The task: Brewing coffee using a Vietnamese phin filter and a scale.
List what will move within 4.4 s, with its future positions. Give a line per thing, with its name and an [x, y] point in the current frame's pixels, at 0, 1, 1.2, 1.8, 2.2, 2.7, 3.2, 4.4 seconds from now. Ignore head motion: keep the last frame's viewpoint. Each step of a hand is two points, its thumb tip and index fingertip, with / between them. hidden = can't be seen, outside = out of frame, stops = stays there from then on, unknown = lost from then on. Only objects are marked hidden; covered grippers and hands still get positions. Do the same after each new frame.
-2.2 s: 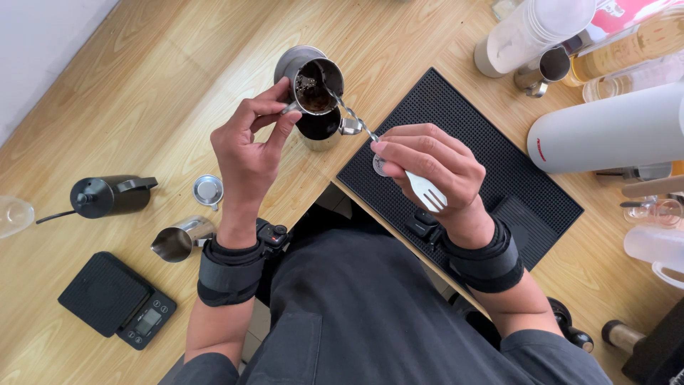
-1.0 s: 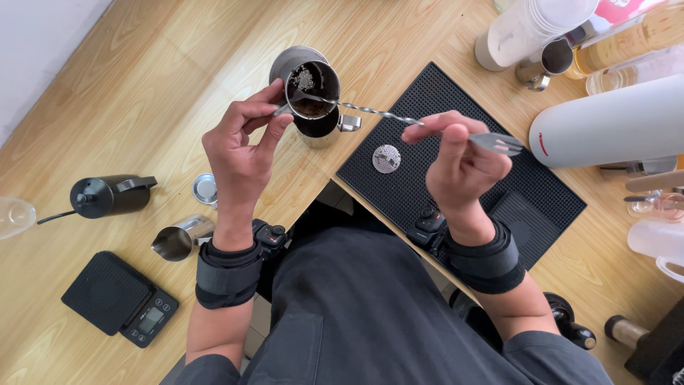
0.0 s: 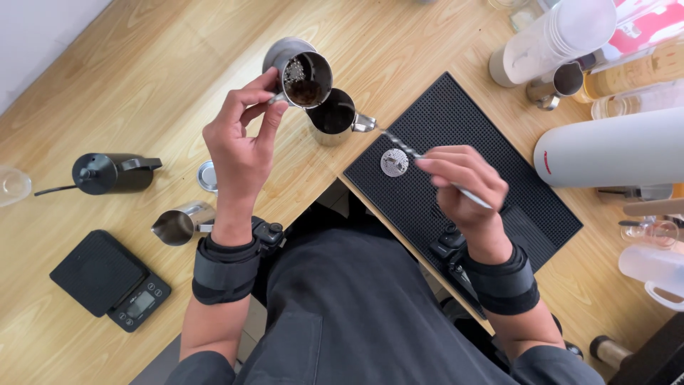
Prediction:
steel phin filter cup: [300, 74] [323, 106] [324, 106] [324, 106] [290, 83] [299, 85] [323, 92] [324, 96]
twisted bar spoon with fork end: [411, 153] [387, 143] [390, 138] [421, 120] [446, 153] [431, 154] [402, 160] [405, 157]
left hand: [285, 103]/[273, 96] [306, 112]/[301, 97] [305, 113]/[301, 99] [305, 117]/[295, 110] [277, 98]/[263, 95] [284, 105]/[271, 102] [301, 116]/[291, 110] [300, 118]/[291, 110]
right hand: [427, 169]/[427, 161] [395, 155]/[396, 148] [400, 142]/[404, 143] [453, 115]/[437, 118] [494, 185]/[480, 166] [466, 175]/[455, 159] [428, 180]/[422, 169] [422, 187]/[418, 171]

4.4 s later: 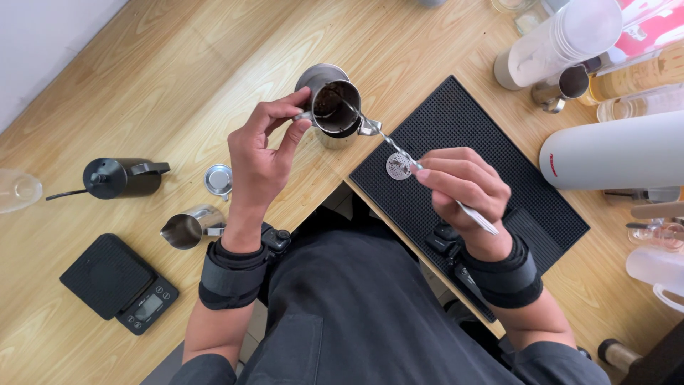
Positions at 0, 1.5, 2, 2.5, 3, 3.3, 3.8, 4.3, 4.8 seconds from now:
steel phin filter cup: [331, 99] [337, 104] [337, 96] [334, 93] [335, 96] [339, 98] [343, 101] [337, 92] [323, 83]
twisted bar spoon with fork end: [411, 160] [428, 146] [433, 143] [408, 159] [421, 164] [426, 163] [432, 162] [439, 162] [427, 160]
left hand: [307, 120]/[299, 113] [314, 124]/[304, 117] [315, 122]/[302, 114] [309, 118]/[297, 109] [311, 119]/[302, 110] [315, 121]/[303, 112] [321, 124]/[312, 117] [322, 115]/[309, 111] [312, 108]/[300, 107]
right hand: [428, 191]/[424, 175] [453, 149]/[442, 145] [467, 147]/[453, 142] [425, 187]/[421, 170] [434, 194]/[433, 180] [437, 185]/[436, 174] [445, 184]/[442, 172] [454, 181]/[452, 175] [443, 177]/[438, 173]

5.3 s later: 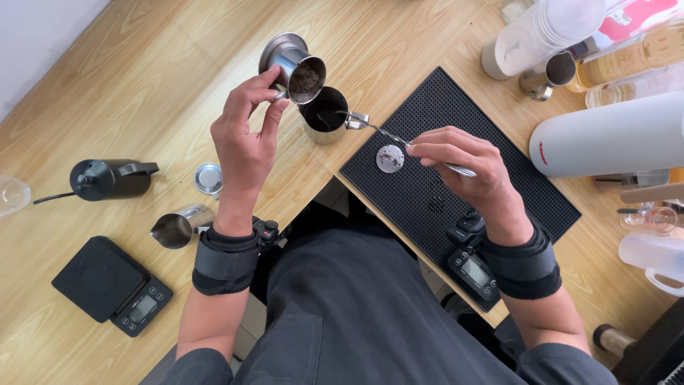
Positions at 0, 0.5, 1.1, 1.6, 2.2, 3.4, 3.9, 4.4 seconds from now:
steel phin filter cup: [298, 72] [300, 74] [287, 77] [307, 81] [315, 89] [318, 92] stops
twisted bar spoon with fork end: [399, 140] [375, 119] [391, 112] [444, 121] [416, 130] [400, 144] [403, 139] [406, 143]
left hand: [285, 98]/[273, 97] [290, 104]/[273, 98] [278, 105]/[263, 102] [292, 103]/[279, 99] [295, 104]/[284, 97] [296, 108]/[286, 98] [298, 111]/[287, 104] [300, 112]/[289, 104]
right hand: [418, 156]/[413, 150] [384, 122]/[381, 118] [408, 104]/[403, 108] [480, 136]/[476, 122] [437, 153]/[430, 137] [411, 162]/[410, 151] [414, 157]/[412, 145] [418, 160]/[415, 149]

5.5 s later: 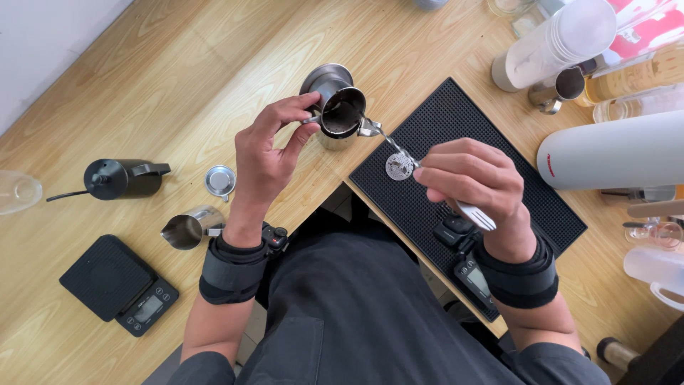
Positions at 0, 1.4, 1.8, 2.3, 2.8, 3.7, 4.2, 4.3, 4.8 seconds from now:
steel phin filter cup: [336, 104] [341, 99] [334, 93] [331, 93] [330, 91] [325, 92] stops
twisted bar spoon with fork end: [411, 161] [426, 160] [433, 155] [414, 161] [414, 163] [425, 169] stops
right hand: [416, 192]/[420, 175] [441, 179]/[438, 170] [447, 172]/[447, 167] [429, 180]/[428, 170] [430, 178]/[427, 173] [448, 183]/[440, 177] [462, 180]/[452, 171] [461, 191]/[453, 178] [458, 188]/[449, 180]

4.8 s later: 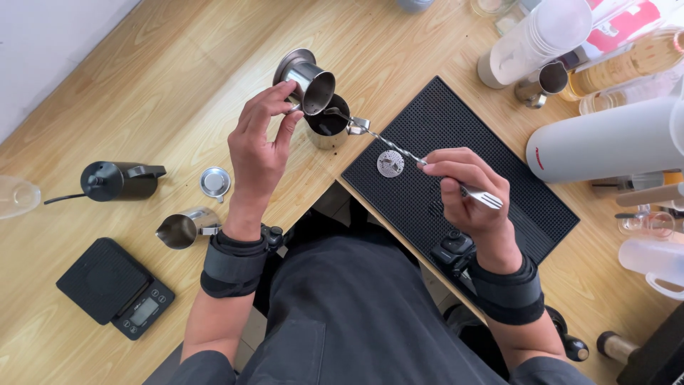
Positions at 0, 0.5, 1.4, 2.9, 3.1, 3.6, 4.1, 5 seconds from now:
steel phin filter cup: [308, 83] [303, 84] [316, 93] [320, 105] [320, 106] [292, 98] [311, 99] [304, 98]
twisted bar spoon with fork end: [413, 157] [424, 156] [393, 156] [430, 136] [434, 135] [493, 105] outside outside
left hand: [302, 111]/[289, 110] [286, 105]/[273, 102] [296, 117]/[283, 110] [294, 118]/[286, 111] [295, 118]/[288, 113] [268, 118]/[259, 114] [288, 114]/[280, 109] [284, 118]/[277, 111]
right hand: [439, 175]/[431, 167] [458, 180]/[448, 166] [410, 170]/[408, 166] [469, 157]/[462, 145] [476, 153]/[466, 141] [548, 99]/[527, 110] outside outside

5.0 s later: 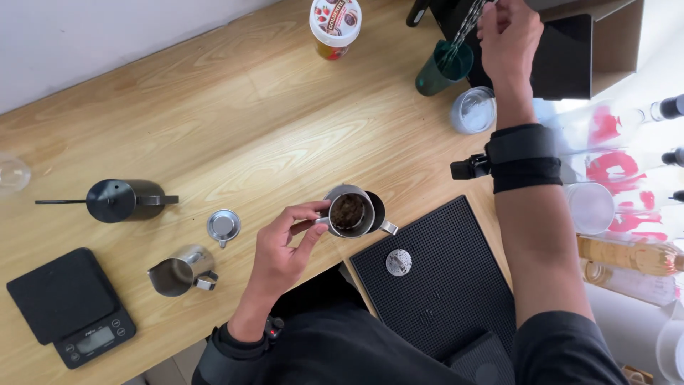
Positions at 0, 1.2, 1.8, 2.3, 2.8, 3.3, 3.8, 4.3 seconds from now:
steel phin filter cup: [349, 212] [110, 305] [149, 307] [302, 253] [364, 200] [383, 205] stops
twisted bar spoon with fork end: [467, 26] [439, 36] [439, 36] [439, 36] hidden hidden hidden hidden
black gooseneck kettle: [122, 200] [141, 185] [168, 176] [455, 192] [516, 207] [528, 219] [499, 237] [502, 240]
left hand: [323, 225]/[319, 214] [77, 342]/[72, 329] [118, 340]/[108, 328] [276, 275]/[269, 266] [340, 219]/[332, 211] [359, 220]/[352, 212] stops
right hand: [492, 4]/[490, 4] [161, 192]/[175, 185] [210, 168]/[216, 193] [494, 192]/[494, 219] [551, 213]/[544, 236] [561, 225]/[570, 254] [523, 248]/[567, 267] [523, 250]/[569, 268]

